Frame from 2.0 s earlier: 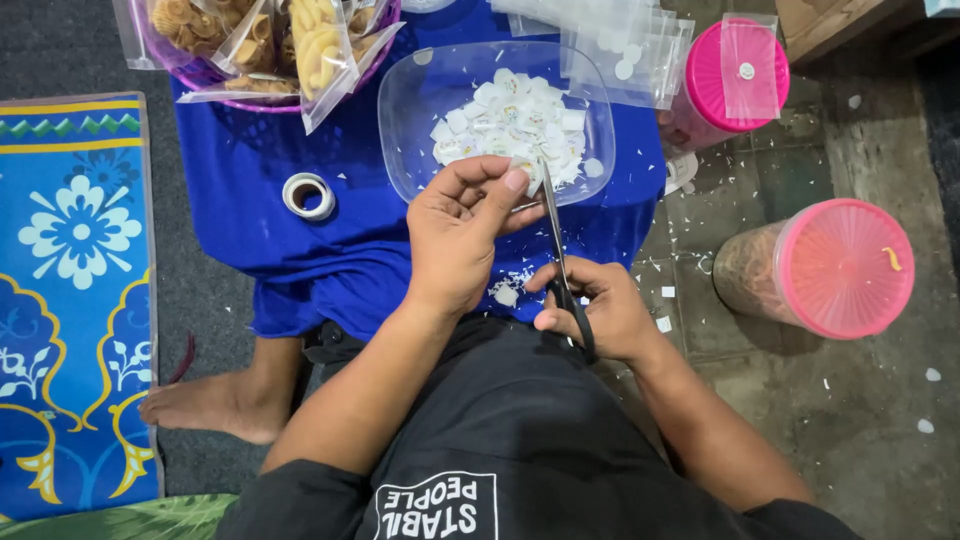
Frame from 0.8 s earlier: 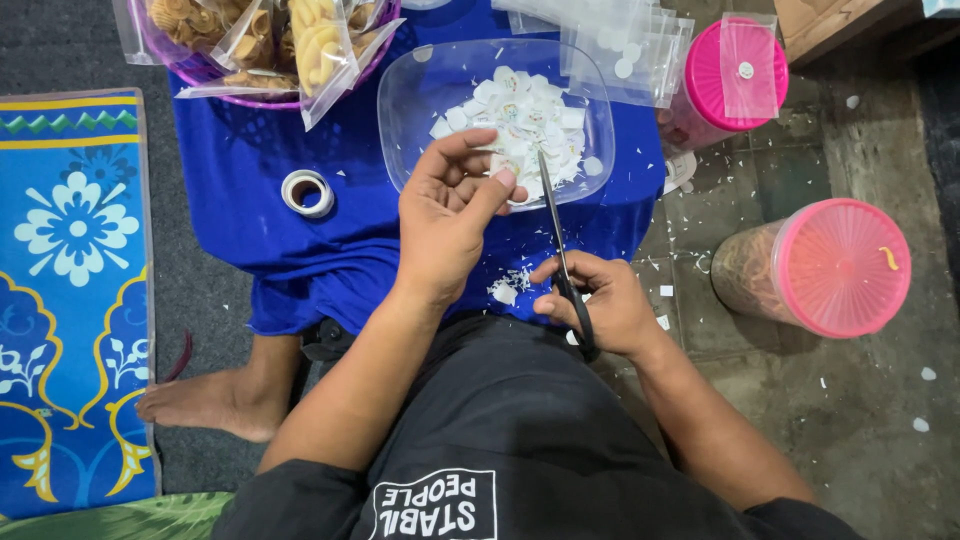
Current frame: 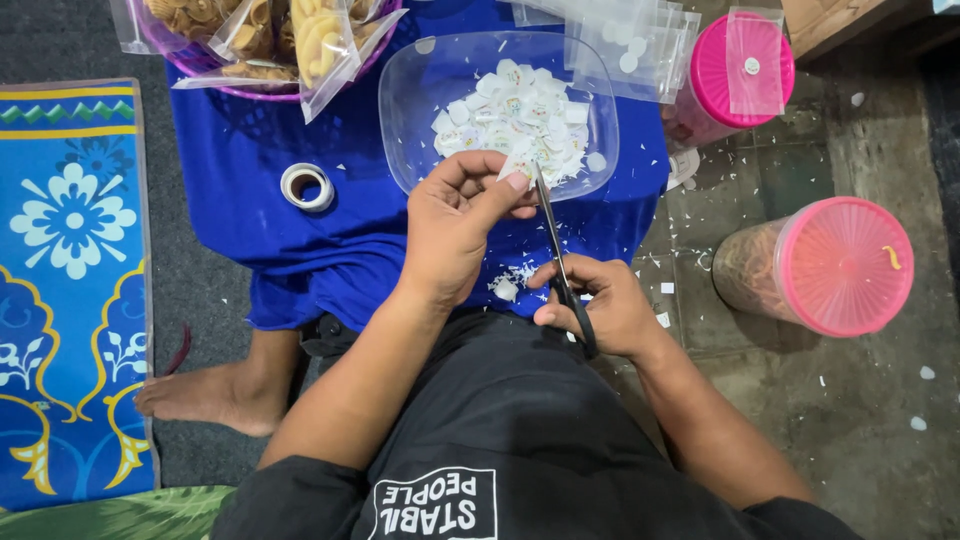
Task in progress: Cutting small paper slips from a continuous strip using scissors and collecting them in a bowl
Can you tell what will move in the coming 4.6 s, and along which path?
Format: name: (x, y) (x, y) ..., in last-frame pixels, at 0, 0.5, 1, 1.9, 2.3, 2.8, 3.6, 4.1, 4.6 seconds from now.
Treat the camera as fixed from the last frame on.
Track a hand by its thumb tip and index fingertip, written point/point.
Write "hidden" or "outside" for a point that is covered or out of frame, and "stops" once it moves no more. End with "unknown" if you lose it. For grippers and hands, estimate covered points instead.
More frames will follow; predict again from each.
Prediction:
black-handled scissors: (558, 262) (559, 261) (561, 266) (562, 265) (560, 271) (560, 275) (616, 240) stops
small white paper label: (518, 165) (518, 174) (512, 182) (518, 185) (516, 199) (517, 211) hidden hidden hidden
small white paper label: (506, 288) (506, 288) (506, 288) (506, 288) (506, 288) (506, 288) (506, 288) (529, 277) (554, 266)
left hand: (520, 177)/(512, 165) (518, 176)/(505, 161) (508, 181)/(495, 121) (517, 184)/(485, 136) (511, 195)/(486, 130) (511, 210)/(496, 129) (536, 243)/(543, 234) (505, 277)/(507, 283) (537, 271)/(544, 262)
right hand: (534, 319)/(536, 284) (535, 315)/(539, 283) (543, 331)/(541, 290) (544, 326)/(544, 290) (545, 336)/(543, 296) (549, 340)/(545, 306) (582, 292)/(585, 265) (573, 289)/(575, 266) (577, 283)/(579, 263)

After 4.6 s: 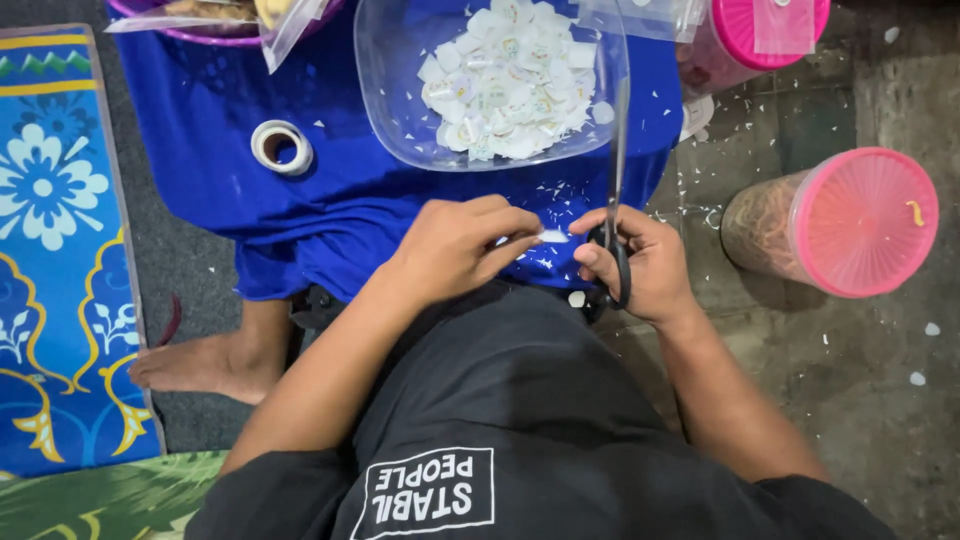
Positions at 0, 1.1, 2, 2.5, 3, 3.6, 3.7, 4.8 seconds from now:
black-handled scissors: (615, 199) (635, 187) (573, 230) stops
small white paper label: (550, 235) (550, 217) (541, 164) (523, 161) (528, 146) (514, 147) (517, 149) (504, 141)
left hand: (532, 240)/(540, 230) (537, 225)/(545, 214) (537, 160)/(532, 168) (521, 158)/(526, 138) (528, 147)/(530, 135) (513, 161)/(508, 156) (519, 165)/(516, 160) (497, 160)/(499, 151)
right hand: (576, 251)/(579, 229) (565, 240)/(576, 211) (549, 306)/(546, 263) (550, 300)/(547, 261) (547, 298)/(546, 263) (545, 305)/(543, 264) (545, 309)/(541, 266) (545, 298)/(545, 267)

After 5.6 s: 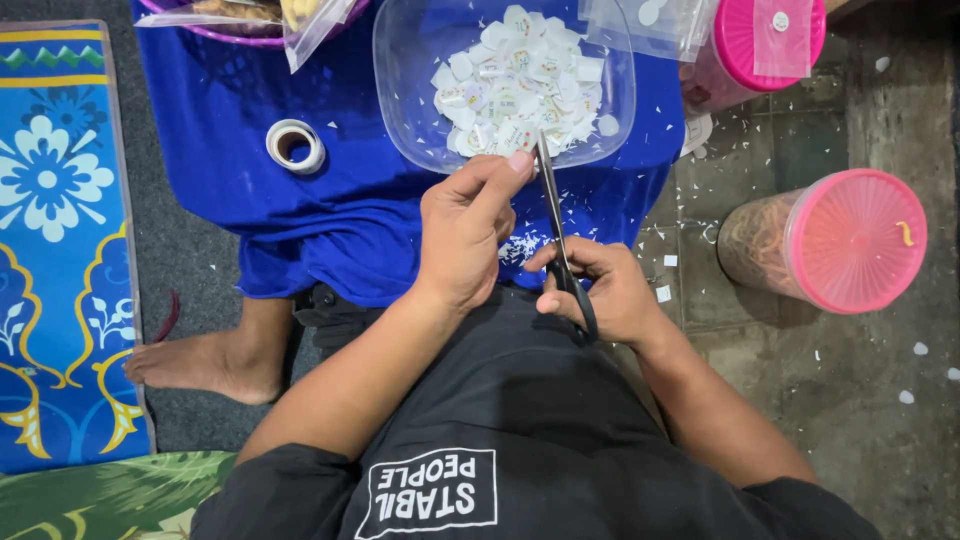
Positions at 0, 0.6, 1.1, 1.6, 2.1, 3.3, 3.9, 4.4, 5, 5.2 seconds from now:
black-handled scissors: (558, 240) (559, 237) (661, 174) (647, 169) (624, 180) (556, 232) (614, 200) (530, 224) (646, 172) (671, 164)
small white paper label: (523, 147) (522, 148) (576, 214) (577, 233) (546, 199) (517, 150) hidden hidden hidden hidden
white label with yellow print: hidden hidden hidden hidden hidden hidden (455, 180) (508, 233) (573, 210) (595, 197)
left hand: (522, 162)/(527, 178) (526, 170)/(529, 184) (563, 233)/(560, 228) (571, 250)/(582, 215) (540, 205)/(534, 192) (509, 160)/(502, 161) (448, 93)/(483, 61) (456, 138)/(551, 128) (580, 287)/(600, 315) (595, 361)/(617, 386)
right hand: (536, 306)/(535, 266) (534, 297)/(539, 267) (582, 218)/(606, 187) (578, 236)/(594, 200) (559, 252)/(575, 201) (528, 294)/(531, 263) (566, 243)/(566, 225) (509, 258)/(518, 230) (594, 218)/(592, 207) (616, 202)/(609, 198)

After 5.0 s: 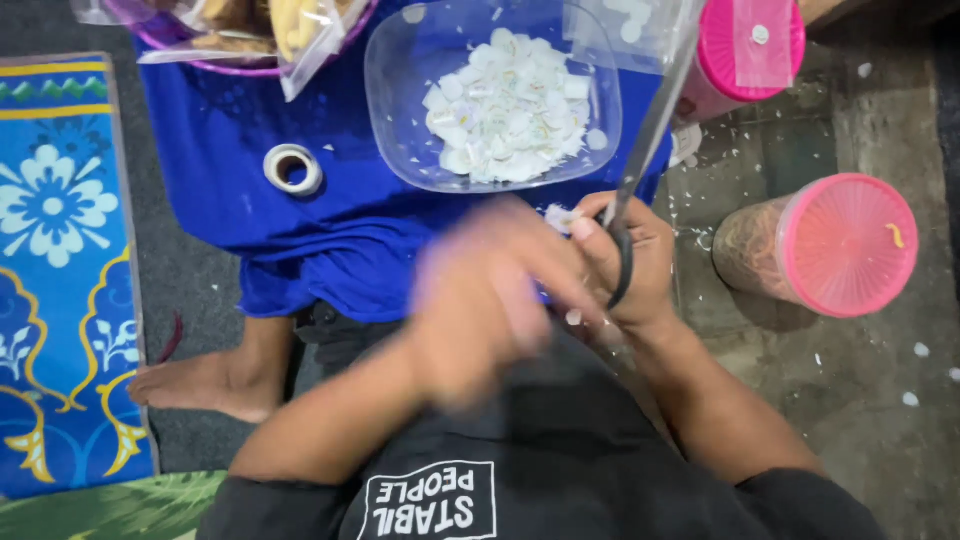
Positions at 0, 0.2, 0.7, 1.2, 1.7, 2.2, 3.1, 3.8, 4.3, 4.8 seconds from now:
black-handled scissors: (630, 180) (653, 172) (600, 177) (582, 184) (536, 243) stops
white label with yellow print: (561, 219) (581, 206) (544, 223) (501, 177) (504, 178) (503, 176) (484, 173) (498, 170) stops
left hand: (564, 292)/(584, 319) (576, 363)/(599, 388) (539, 239)/(541, 178) (488, 176)/(494, 174) (485, 178)/(490, 179) (488, 178)/(490, 178) (488, 180)/(493, 178) (483, 176)/(496, 184) stops
right hand: (582, 227)/(580, 216) (602, 210)/(595, 207) (558, 226)/(560, 217) (531, 259)/(540, 216) (513, 317)/(510, 272) (514, 311)/(511, 269) (528, 301)/(528, 270) (526, 310)/(526, 278) stops

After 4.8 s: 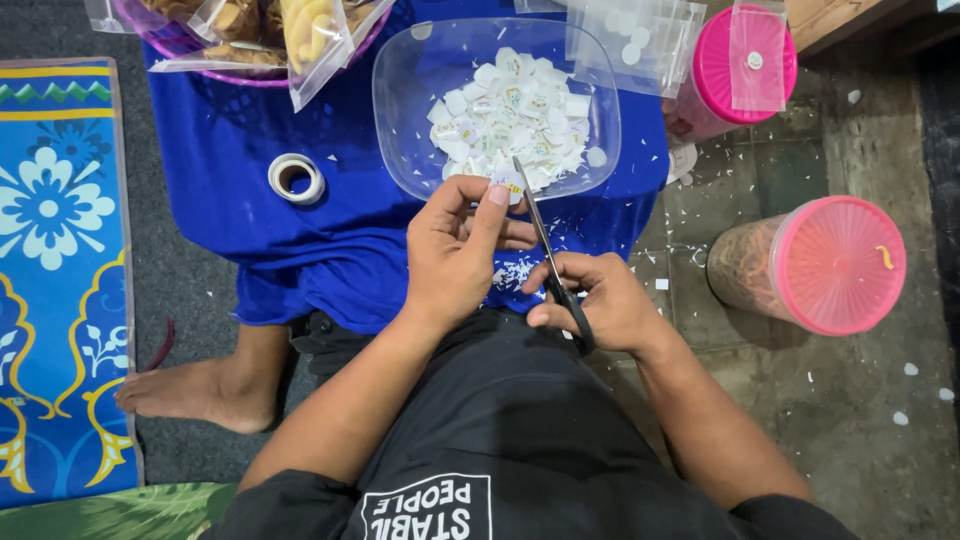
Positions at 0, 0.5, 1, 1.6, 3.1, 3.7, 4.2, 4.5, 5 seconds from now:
black-handled scissors: (550, 258) (550, 255) (551, 255) (552, 263) (662, 217) (740, 227) (719, 223) (727, 220) (760, 228)
white label with yellow print: (507, 186) (497, 177) (479, 187) (496, 190) hidden hidden hidden hidden hidden
round white paper label: (567, 333) (567, 333) (567, 333) (567, 333) (567, 333) (593, 272) (614, 220) hidden hidden
left hand: (495, 191)/(508, 197) (497, 188)/(499, 187) (484, 189)/(467, 211) (491, 193)/(471, 156) (586, 255)/(595, 242) (584, 321)/(587, 324) (594, 220)/(610, 204) (533, 151)/(536, 135) (608, 294)/(610, 271)
right hand: (530, 324)/(533, 292) (531, 313)/(534, 284) (533, 313)/(536, 288) (537, 330)/(534, 296) (619, 243)/(619, 231) (705, 225)/(697, 223) (677, 228)/(672, 227) (689, 225)/(684, 221) (729, 226)/(719, 224)

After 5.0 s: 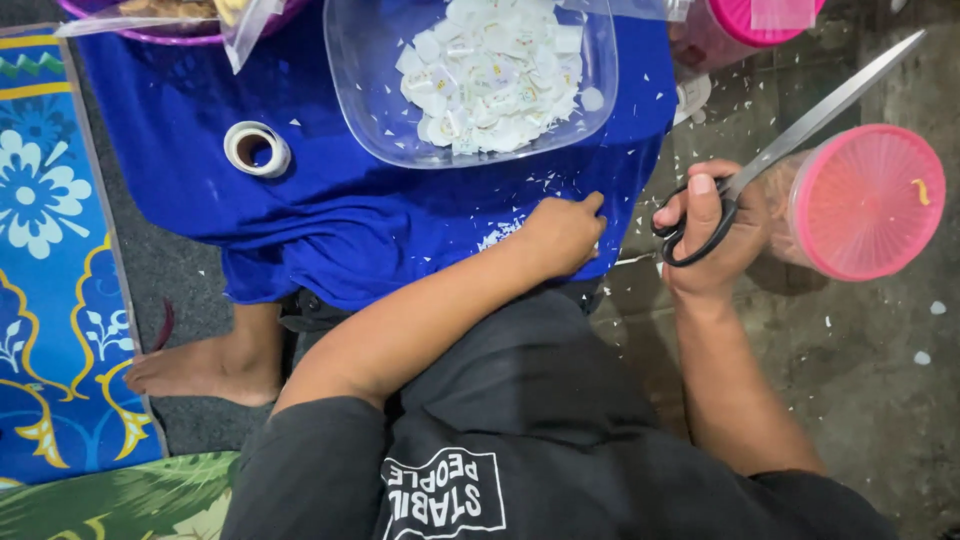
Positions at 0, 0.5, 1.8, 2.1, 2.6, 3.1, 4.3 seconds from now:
black-handled scissors: (742, 177) (727, 181) (575, 140) (587, 141) (641, 140) (544, 189) (509, 202)
folded white paper slip: (588, 238) (601, 233) (522, 211) (511, 203) (511, 185) (468, 136) (459, 117)
left hand: (589, 251)/(591, 226) (599, 240)/(602, 230) (491, 202)/(499, 185) (492, 194)/(496, 182) (508, 196)/(508, 167) (459, 143)/(443, 123) (451, 124)/(445, 131)
right hand: (708, 176)/(698, 173) (677, 190)/(674, 187) (530, 186)/(522, 162) (517, 188)/(531, 150) (527, 171)/(571, 138) (503, 276)/(510, 219) (480, 261)/(486, 235)

